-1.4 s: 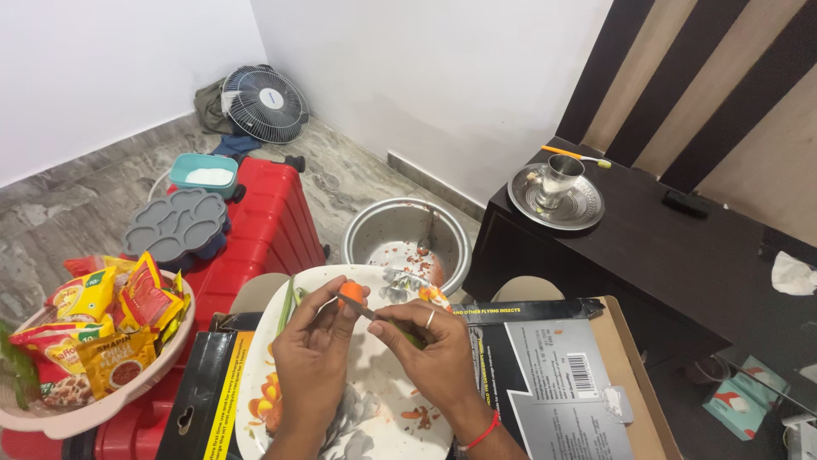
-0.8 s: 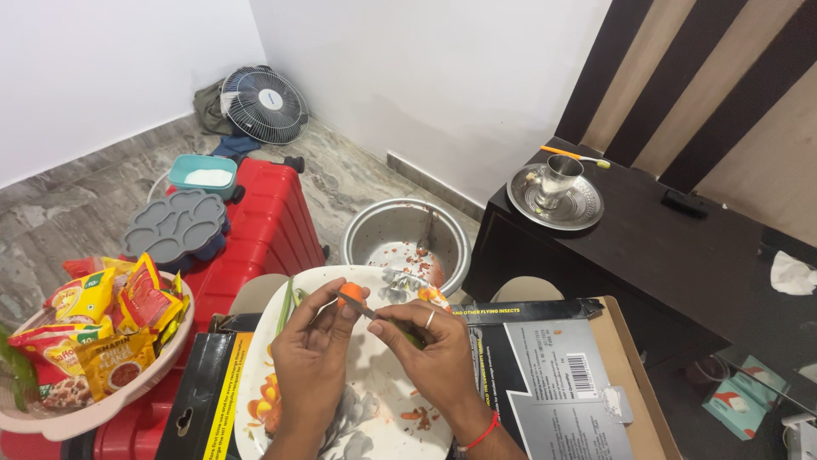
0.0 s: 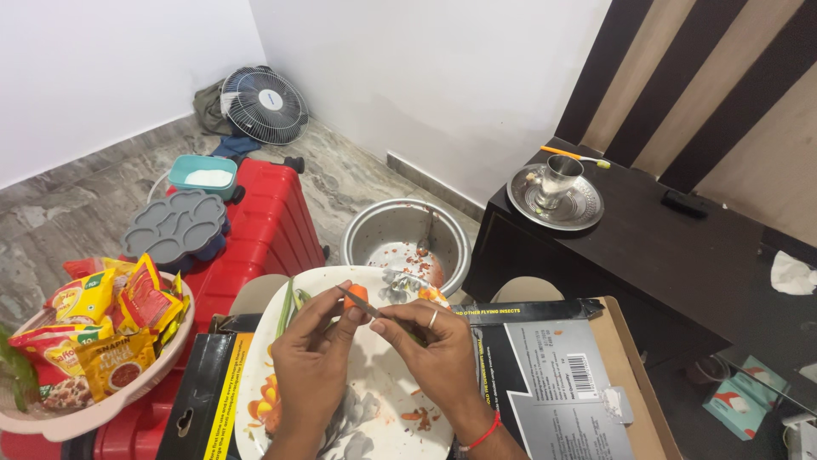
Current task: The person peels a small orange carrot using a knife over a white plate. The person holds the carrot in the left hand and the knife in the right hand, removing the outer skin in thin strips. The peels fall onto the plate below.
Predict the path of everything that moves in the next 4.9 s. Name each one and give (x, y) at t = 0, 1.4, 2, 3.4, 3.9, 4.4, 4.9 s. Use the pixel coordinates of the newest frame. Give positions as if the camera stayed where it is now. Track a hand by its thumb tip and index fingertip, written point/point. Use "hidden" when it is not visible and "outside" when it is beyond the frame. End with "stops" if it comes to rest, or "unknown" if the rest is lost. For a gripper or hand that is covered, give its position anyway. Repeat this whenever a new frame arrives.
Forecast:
small orange carrot piece: (356, 298) (350, 298) (351, 296) (360, 307) (351, 298) (354, 303) (340, 300)
left hand: (357, 316)/(348, 287) (352, 313)/(343, 284) (349, 314)/(342, 285) (358, 321)/(350, 295) (351, 317)/(342, 289) (354, 322)/(343, 294) (338, 317)/(331, 293)

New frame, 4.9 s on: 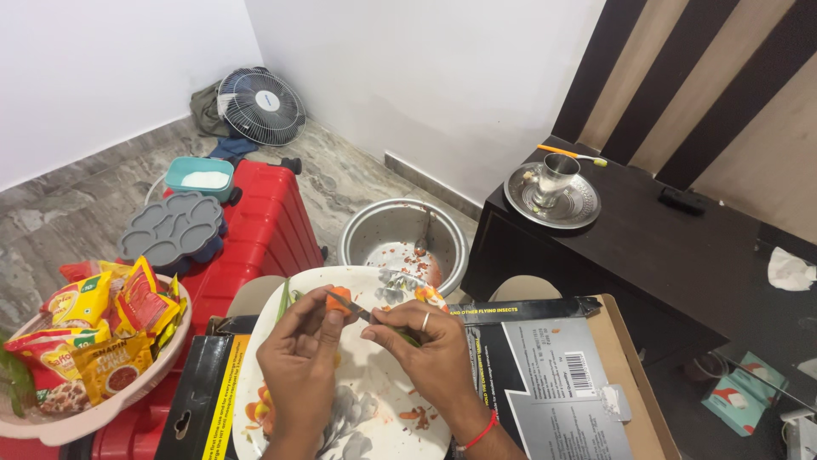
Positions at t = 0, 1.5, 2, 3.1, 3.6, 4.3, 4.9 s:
small orange carrot piece: (338, 300) (349, 307) (355, 313) (346, 303) (355, 309) (358, 315) (343, 304)
left hand: (337, 317)/(329, 293) (351, 325)/(339, 298) (355, 327)/(342, 300) (346, 320)/(339, 294) (353, 325)/(347, 302) (357, 327)/(352, 302) (345, 319)/(340, 294)

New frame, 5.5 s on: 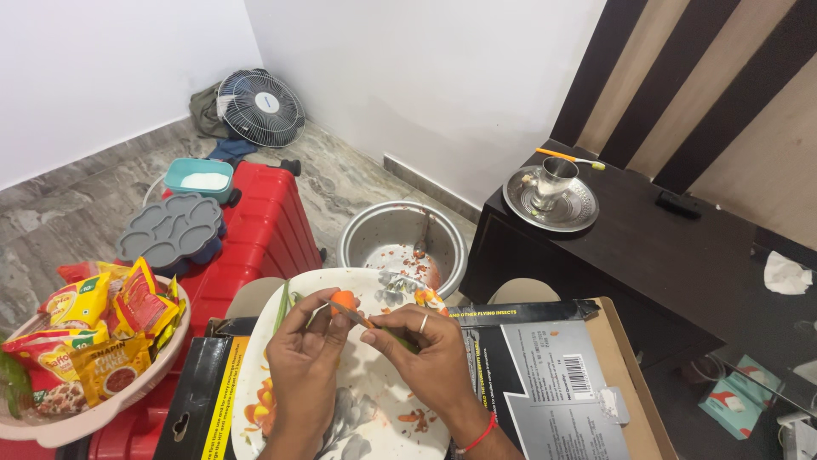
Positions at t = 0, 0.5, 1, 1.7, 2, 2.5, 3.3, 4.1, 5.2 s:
small orange carrot piece: (343, 302) (345, 304) (347, 305) (336, 299) (339, 299) (339, 299) (346, 300) (360, 308) (349, 302)

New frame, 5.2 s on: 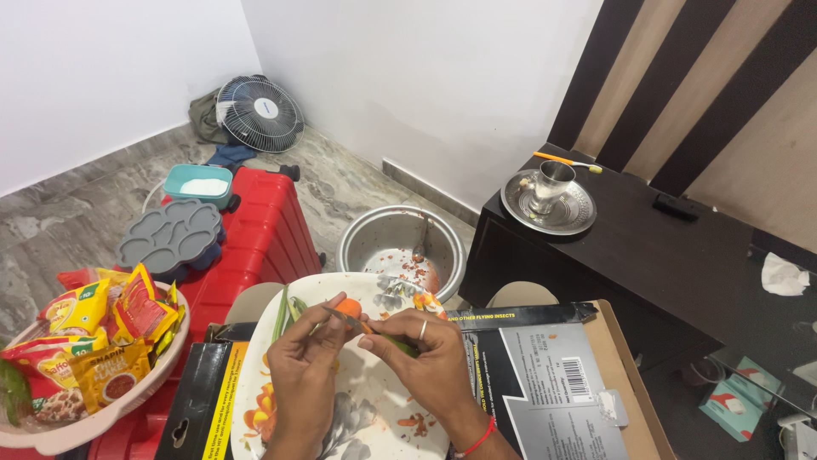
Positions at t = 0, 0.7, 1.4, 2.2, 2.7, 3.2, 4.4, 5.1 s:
small orange carrot piece: (347, 309) (347, 308) (363, 320) (362, 321) (350, 310) (346, 307) (342, 305) (354, 310)
left hand: (338, 322)/(343, 302) (338, 324)/(340, 298) (356, 333)/(354, 310) (358, 334)/(357, 313) (339, 326)/(341, 308) (338, 324)/(336, 303) (336, 321)/(337, 303) (351, 326)/(345, 304)

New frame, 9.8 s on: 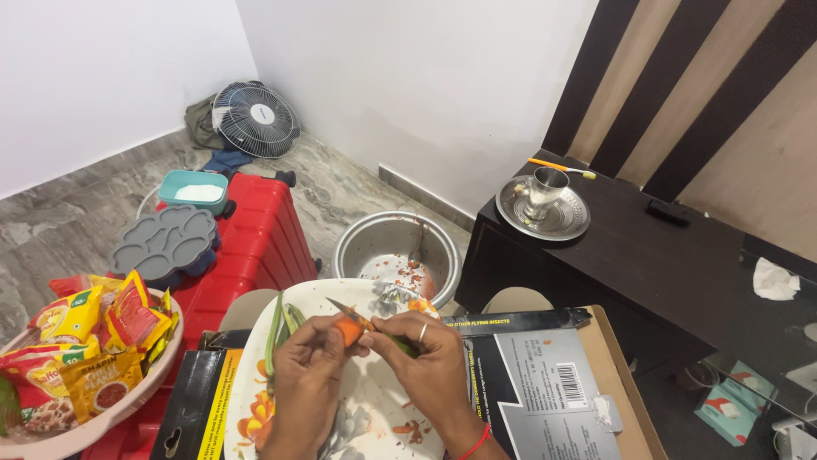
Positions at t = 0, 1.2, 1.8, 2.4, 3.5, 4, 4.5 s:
left hand: (335, 332)/(347, 322) (320, 325)/(337, 327) (337, 333)/(354, 322) (330, 331)/(345, 321) (325, 326)/(338, 328) (333, 330)/(347, 324) (326, 325)/(334, 311)

